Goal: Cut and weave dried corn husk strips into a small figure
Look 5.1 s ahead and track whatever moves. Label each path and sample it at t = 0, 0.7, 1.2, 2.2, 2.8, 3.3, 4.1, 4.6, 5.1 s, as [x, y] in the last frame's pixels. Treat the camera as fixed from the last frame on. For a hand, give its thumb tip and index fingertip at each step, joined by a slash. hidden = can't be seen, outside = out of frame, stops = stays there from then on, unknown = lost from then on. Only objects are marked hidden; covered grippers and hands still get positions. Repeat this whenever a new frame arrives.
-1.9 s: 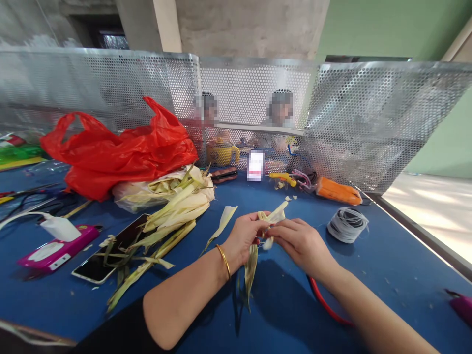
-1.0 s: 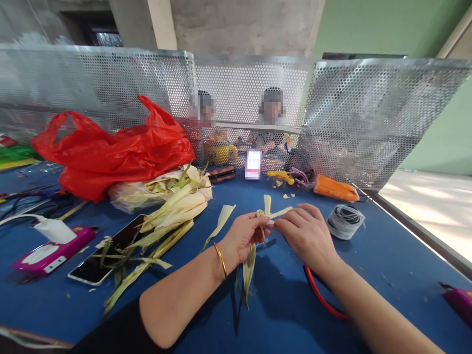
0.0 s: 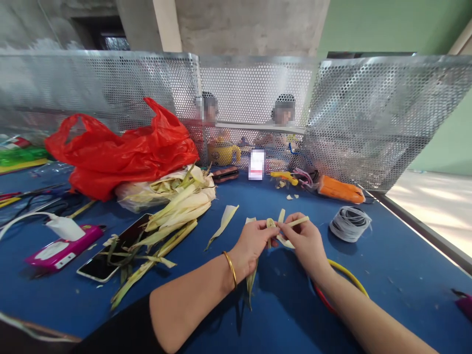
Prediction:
woven corn husk strips: [277, 226] [279, 223] [281, 225] [291, 242] [279, 229] [283, 233] [276, 220] stops
left hand: [286, 228]/[283, 231] [284, 226]/[280, 225] [282, 231]/[284, 225] [299, 247]/[291, 255] [289, 230]/[282, 240] [289, 235]/[283, 239] [285, 219]/[280, 225] [277, 214]/[275, 221] [276, 212]/[275, 223]
right hand: [278, 221]/[285, 227] [284, 221]/[285, 234] [284, 225]/[288, 239] [285, 219]/[290, 229] [282, 217]/[285, 227] [290, 215]/[288, 216] [271, 251]/[263, 255] [278, 225]/[282, 233] [288, 209]/[283, 225]

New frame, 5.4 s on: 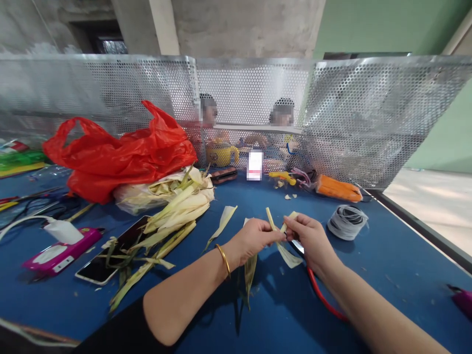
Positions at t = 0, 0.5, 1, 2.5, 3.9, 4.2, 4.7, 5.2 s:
woven corn husk strips: [282, 234] [282, 243] [268, 221] [278, 227] [281, 244] [279, 238] [282, 233] [272, 215]
left hand: [290, 235]/[280, 244] [295, 243]/[276, 256] [274, 211]/[276, 228] [287, 230]/[286, 231] [294, 244]/[286, 259] [292, 234]/[281, 250] [287, 230]/[282, 240] [279, 220]/[277, 217]
right hand: [281, 216]/[288, 230] [277, 223]/[280, 234] [278, 220]/[284, 233] [287, 214]/[290, 213] [276, 226]/[281, 235] [283, 216]/[282, 226] [286, 218]/[288, 226] [268, 233]/[276, 249]

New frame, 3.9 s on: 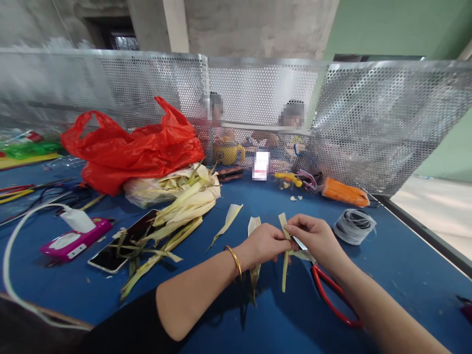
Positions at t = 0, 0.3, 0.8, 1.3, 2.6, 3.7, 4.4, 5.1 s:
woven corn husk strips: [288, 244] [287, 238] [289, 234] [280, 216] [277, 220] [285, 222] [278, 214] [292, 248]
left hand: [302, 245]/[293, 259] [300, 235]/[289, 250] [295, 231]/[289, 240] [287, 221]/[285, 218] [281, 212]/[281, 224] [274, 208]/[276, 219] [279, 216]/[282, 218] [297, 239]/[300, 248]
right hand: [284, 226]/[288, 235] [291, 217]/[290, 226] [294, 219]/[296, 227] [275, 233]/[283, 249] [289, 215]/[286, 233] [294, 220]/[290, 226] [285, 226]/[282, 234] [291, 220]/[292, 224]

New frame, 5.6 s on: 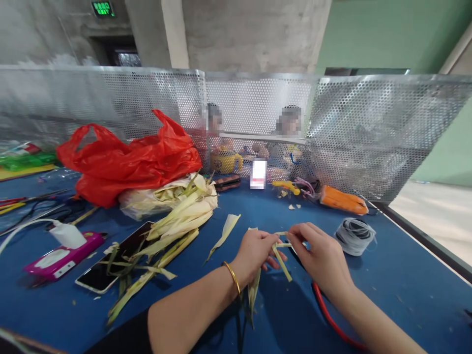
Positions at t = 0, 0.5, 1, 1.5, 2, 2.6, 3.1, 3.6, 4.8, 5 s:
woven corn husk strips: [277, 247] [277, 237] [278, 236] [278, 235] [270, 232] [284, 238] [279, 231] [284, 241] stops
left hand: [280, 236]/[283, 246] [281, 234]/[290, 238] unknown
right hand: [290, 235]/[290, 241] [282, 244]/[277, 246] [277, 251]/[272, 255] [285, 235]/[288, 244] [280, 245]/[274, 249] [287, 234]/[293, 245] [289, 234]/[287, 234] [287, 230]/[286, 234] [285, 237]/[289, 243] [286, 235]/[288, 241]

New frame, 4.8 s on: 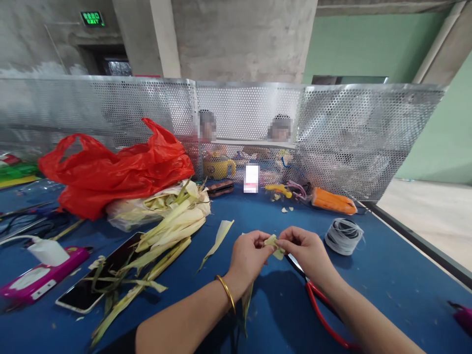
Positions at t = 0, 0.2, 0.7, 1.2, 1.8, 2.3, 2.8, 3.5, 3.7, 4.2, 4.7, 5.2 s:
woven corn husk strips: [274, 245] [274, 244] [275, 247] [277, 250] [278, 259] [284, 262] [278, 254] [266, 238] [266, 237] [266, 238] [267, 241] [274, 255]
left hand: [275, 248]/[275, 243] [274, 246]/[275, 242] [277, 249]/[278, 246] [277, 251]/[282, 251] [271, 258]/[281, 266] [285, 261]/[286, 267] [288, 250]/[281, 258] [275, 234]/[271, 242] [278, 238]/[272, 247] [279, 235]/[272, 247] [274, 227]/[274, 239] [286, 246]/[282, 253]
right hand: [277, 240]/[280, 246] [277, 238]/[280, 244] [276, 240]/[279, 242] [276, 243]/[277, 244] [275, 245]/[281, 250] [281, 236]/[285, 245] [282, 229]/[284, 238] [269, 253]/[264, 250] [267, 262]/[260, 257] [270, 259]/[263, 257] [280, 242]/[273, 242] [276, 237]/[281, 246]

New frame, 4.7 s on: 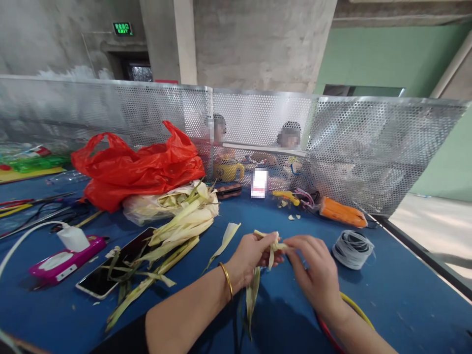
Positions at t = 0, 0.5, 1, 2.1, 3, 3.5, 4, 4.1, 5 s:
woven corn husk strips: [274, 247] [281, 261] [280, 255] [290, 273] [285, 264] [279, 246] [276, 241] [275, 241] [280, 247]
left hand: [282, 233]/[281, 245] [293, 254]/[289, 260] [289, 250]/[287, 256] [299, 270]/[288, 282] [295, 257]/[290, 269] [280, 238]/[288, 251] [287, 246]/[282, 245] [283, 244]/[280, 240] [285, 241]/[283, 255]
right hand: [288, 249]/[281, 248] [284, 243]/[289, 253] [291, 234]/[290, 244] [282, 245]/[289, 257] [285, 244]/[290, 253] [305, 229]/[304, 237] [276, 256]/[282, 273] [279, 254]/[280, 267] [294, 235]/[294, 246]

